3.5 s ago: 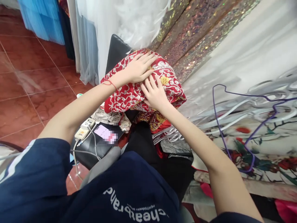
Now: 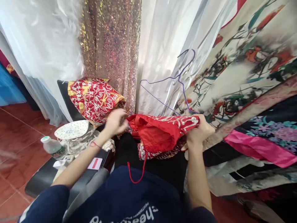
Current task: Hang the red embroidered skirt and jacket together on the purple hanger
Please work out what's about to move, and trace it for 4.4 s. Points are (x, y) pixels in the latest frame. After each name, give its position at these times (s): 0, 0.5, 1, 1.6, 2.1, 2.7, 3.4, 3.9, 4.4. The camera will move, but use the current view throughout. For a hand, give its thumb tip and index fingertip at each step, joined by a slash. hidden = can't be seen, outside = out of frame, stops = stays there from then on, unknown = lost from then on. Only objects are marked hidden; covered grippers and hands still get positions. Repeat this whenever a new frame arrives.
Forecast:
red embroidered skirt: (160, 135) (162, 129) (157, 118) (163, 124) (171, 128) (170, 125) (169, 124) (176, 115) (170, 119)
purple wire hanger: (171, 90) (171, 90) (171, 90) (167, 97) (171, 88) stops
left hand: (122, 118)/(121, 111) (146, 108)/(144, 110) (157, 98)/(157, 95) (158, 108)/(157, 105) (163, 107)/(158, 110) (163, 107)/(156, 110) (162, 108)/(154, 112) (166, 110)/(158, 114) (160, 108)/(159, 107)
right hand: (189, 118)/(190, 120) (189, 131)/(180, 122) (162, 139)/(157, 136) (182, 138)/(180, 135) (213, 131)/(213, 133) (212, 127)/(213, 129) (210, 123)/(210, 126) (205, 99)/(212, 105) (184, 100)/(188, 98)

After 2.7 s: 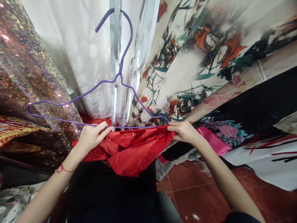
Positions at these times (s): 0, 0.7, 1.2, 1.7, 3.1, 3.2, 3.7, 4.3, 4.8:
red embroidered skirt: (128, 149) (126, 148) (130, 140) (124, 147) (122, 143) (123, 142) (118, 141) (111, 139) (103, 135)
purple wire hanger: (111, 97) (112, 100) (116, 100) (115, 99) (123, 97) (124, 96) (124, 96) (122, 98) (123, 101)
left hand: (111, 128)/(103, 133) (110, 131)/(101, 136) (116, 133)/(109, 136) (107, 130)/(106, 125) (79, 123)/(79, 121) (81, 122)/(80, 120) (64, 120)/(66, 125) (18, 85)/(29, 103) outside/(0, 111)
right hand: (171, 133)/(172, 135) (169, 131)/(169, 132) (160, 114)/(168, 118) (136, 116)/(141, 108) (144, 110)/(145, 108) (144, 110)/(145, 109) (145, 109)/(145, 108) (152, 110)/(150, 111) (153, 111)/(153, 110)

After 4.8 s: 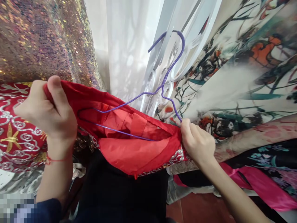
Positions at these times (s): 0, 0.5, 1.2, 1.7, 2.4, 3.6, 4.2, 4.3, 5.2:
red embroidered skirt: (130, 138) (140, 138) (142, 138) (145, 140) (143, 134) (131, 136) (129, 144) (128, 145) (123, 148)
purple wire hanger: (149, 107) (151, 105) (153, 103) (153, 104) (153, 100) (152, 98) (152, 94) (152, 94) (157, 94)
left hand: (57, 82)/(67, 103) (115, 114)/(101, 100) (101, 115)/(103, 106) (90, 97)/(85, 110) (96, 96)/(89, 105) (81, 97)/(93, 91) (85, 106)/(99, 94) (81, 108)/(101, 97) (100, 106)/(104, 104)
right hand: (182, 124)/(182, 122) (179, 121)/(180, 121) (184, 135)/(182, 132) (213, 142)/(210, 148) (202, 126)/(200, 129) (177, 119)/(178, 109) (135, 122)/(133, 125) (132, 118)/(129, 120) (111, 111)/(105, 114)

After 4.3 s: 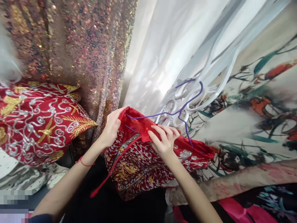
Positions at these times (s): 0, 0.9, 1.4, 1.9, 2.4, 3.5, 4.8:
red embroidered skirt: (146, 158) (141, 159) (140, 157) (138, 157) (148, 155) (154, 150) (148, 152)
purple wire hanger: (174, 116) (178, 117) (178, 117) (178, 117) (178, 117) (176, 114) (183, 114)
left hand: (117, 116)/(128, 109) (127, 117)/(129, 115) (126, 118)/(128, 116) (127, 118)/(129, 117) (140, 129)/(133, 122) (123, 108)/(127, 108) (118, 123)/(129, 116)
right hand: (151, 133)/(148, 134) (137, 123)/(130, 124) (138, 87)/(140, 86) (163, 137)/(165, 133) (163, 129)/(162, 132) (212, 149)/(206, 146) (148, 128)/(149, 125)

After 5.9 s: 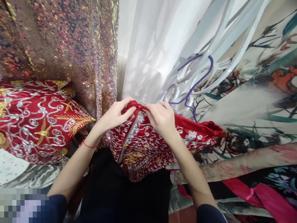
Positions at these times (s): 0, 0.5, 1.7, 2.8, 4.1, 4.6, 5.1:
red embroidered skirt: (153, 142) (152, 144) (165, 139) (167, 142) (172, 144) (166, 142) (163, 142)
left hand: (136, 108)/(136, 109) (144, 115)/(137, 119) (146, 121)/(139, 124) (146, 121)/(139, 124) (142, 120)/(137, 109) (126, 148)/(124, 152) unknown
right hand: (146, 109)/(144, 110) (146, 115)/(144, 111) (127, 145)/(126, 148) (128, 151)/(127, 153) (131, 151)/(129, 152) (128, 146)/(126, 148) (130, 136)/(128, 140)

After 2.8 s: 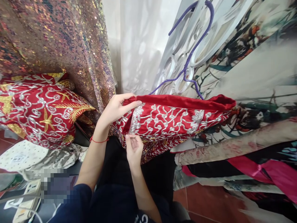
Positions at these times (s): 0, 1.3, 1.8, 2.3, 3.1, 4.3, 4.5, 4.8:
red embroidered skirt: (165, 124) (171, 126) (165, 124) (160, 123) (153, 122) (149, 119) (147, 124) (154, 123)
left hand: (140, 103)/(134, 108) (135, 103)/(130, 92) (127, 133)/(125, 137) unknown
right hand: (127, 135)/(127, 137) (129, 135)/(128, 136) (127, 130)/(126, 133) (126, 120)/(126, 125) (182, 132)/(178, 132) (204, 106)/(221, 99) (150, 113)/(153, 106) (131, 115)/(127, 113)

